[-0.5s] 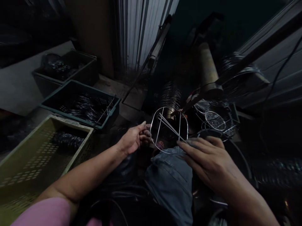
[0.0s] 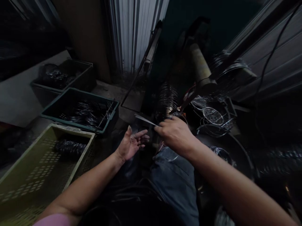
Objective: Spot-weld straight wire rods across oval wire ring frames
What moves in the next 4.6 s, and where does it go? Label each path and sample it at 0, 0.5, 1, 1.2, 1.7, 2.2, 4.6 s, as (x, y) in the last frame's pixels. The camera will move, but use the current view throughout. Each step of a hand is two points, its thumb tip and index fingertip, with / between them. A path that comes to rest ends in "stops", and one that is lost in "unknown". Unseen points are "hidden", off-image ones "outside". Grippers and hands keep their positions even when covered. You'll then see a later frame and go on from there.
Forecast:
oval wire ring frame: (169, 138) (167, 144) (171, 135) (172, 132) (173, 129) (176, 137) (168, 110)
bunch of straight wire rods: (147, 121) (180, 131) (189, 115) (190, 112) (189, 112) (195, 121) (188, 110)
left hand: (130, 127)/(147, 132) (155, 133)/(156, 129) (158, 124)/(159, 121) (160, 122)/(160, 118) (159, 118)/(160, 116) (172, 125)/(168, 120) unknown
right hand: (160, 133)/(159, 134) (181, 137)/(179, 141) (182, 124)/(183, 124) (182, 120)/(184, 121) (183, 117)/(183, 120) (194, 131)/(193, 130) (178, 112)/(178, 111)

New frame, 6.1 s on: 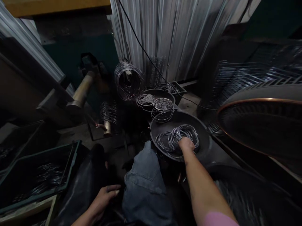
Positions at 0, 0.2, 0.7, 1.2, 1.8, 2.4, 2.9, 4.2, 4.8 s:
bunch of straight wire rods: hidden hidden (193, 129) (195, 132) (192, 123) (186, 120) hidden hidden hidden
bundle of oval wire rings: (186, 136) (185, 137) (186, 140) (186, 139) (180, 136) (167, 133) (167, 139) (172, 153) (168, 156)
left hand: (120, 191)/(122, 186) (123, 189)/(125, 185) (131, 189)/(135, 186) (130, 187)/(135, 186) (131, 195)/(134, 194) (112, 198)/(116, 190) (113, 197)/(116, 190) (162, 139)/(162, 141) (152, 155)/(159, 143)
right hand: (179, 141)/(182, 141) (183, 138)/(184, 137) (189, 136)/(191, 134) (194, 137)/(195, 138) (188, 131)/(187, 130) (181, 126)/(180, 124) (178, 136)/(179, 136) (186, 161)/(182, 154) (184, 160)/(185, 153)

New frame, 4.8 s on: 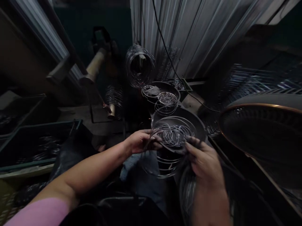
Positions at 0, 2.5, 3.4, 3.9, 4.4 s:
bunch of straight wire rods: hidden (141, 145) (95, 141) (96, 136) (97, 130)
bundle of oval wire rings: (169, 141) (95, 161) (80, 142) (82, 135) (84, 128)
oval wire ring frame: hidden (111, 163) (103, 139) (107, 133) (108, 126)
left hand: (154, 138)/(161, 130) (99, 172)/(106, 159) (89, 146)/(95, 137) (91, 142)/(97, 132) (92, 135)/(99, 125)
right hand: (184, 145)/(185, 141) (128, 157)/(136, 149) (97, 161)/(95, 150) (100, 155)/(97, 145) (102, 147)/(99, 138)

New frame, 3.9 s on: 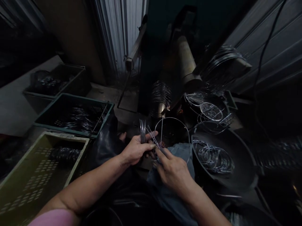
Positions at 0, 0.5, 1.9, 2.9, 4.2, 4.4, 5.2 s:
bunch of straight wire rods: (153, 137) (158, 131) (151, 143) (155, 134) (126, 129) (165, 127) (182, 114)
bundle of oval wire rings: (143, 132) (146, 126) (123, 133) (126, 126) (121, 147) (117, 136) (129, 121)
oval wire ring frame: (172, 141) (177, 134) (154, 142) (157, 133) (155, 150) (150, 148) (162, 133)
left hand: (155, 146)/(157, 134) (161, 139)/(162, 127) (136, 144)/(139, 132) (140, 136)/(142, 124) (122, 134)/(135, 136) (126, 138)/(136, 136) (146, 125)/(148, 121)
right hand: (158, 162)/(154, 148) (164, 155)/(159, 142) (162, 165)/(155, 154) (165, 155)/(159, 144) (142, 139)/(141, 139) (163, 139)/(160, 142) (170, 120)/(171, 122)

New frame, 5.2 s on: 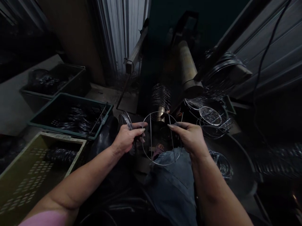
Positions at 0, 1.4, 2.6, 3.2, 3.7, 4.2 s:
bunch of straight wire rods: (182, 119) hidden (183, 150) hidden hidden hidden
bundle of oval wire rings: (127, 124) (129, 136) (130, 150) (133, 146) (142, 137) (144, 132)
oval wire ring frame: (161, 138) (163, 123) hidden hidden hidden hidden
oval wire ring frame: hidden hidden (160, 154) (164, 155) (173, 146) (175, 141)
left hand: (145, 129)/(146, 125) (139, 144)/(142, 131) (144, 166)/(145, 147) (148, 162)/(151, 144) (157, 153)/(159, 137) (159, 148)/(161, 133)
right hand: (170, 125)/(170, 126) (180, 123)/(181, 124) (177, 163)/(175, 158) (154, 178)/(148, 160) (161, 169)/(156, 152) (164, 163)/(158, 147)

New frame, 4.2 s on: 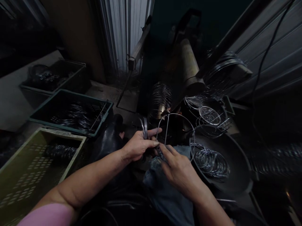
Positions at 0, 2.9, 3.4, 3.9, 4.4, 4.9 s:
bundle of oval wire rings: (144, 129) (125, 149) (121, 140) (122, 133) (123, 129) (126, 125)
oval wire ring frame: (176, 138) (150, 154) (152, 148) (154, 143) (156, 137) (157, 132)
bunch of straight wire rods: hidden hidden (152, 145) (150, 140) (154, 135) (156, 129)
left hand: (159, 144)/(162, 130) (140, 160)/(139, 146) (135, 152)/(138, 139) (136, 147)/(140, 133) (137, 142)/(141, 129) (140, 136)/(144, 124)
right hand: (164, 159)/(158, 144) (204, 180)/(201, 168) (159, 173)/(153, 160) (157, 166)/(154, 153) (162, 160)/(156, 149) (165, 154)/(160, 142)

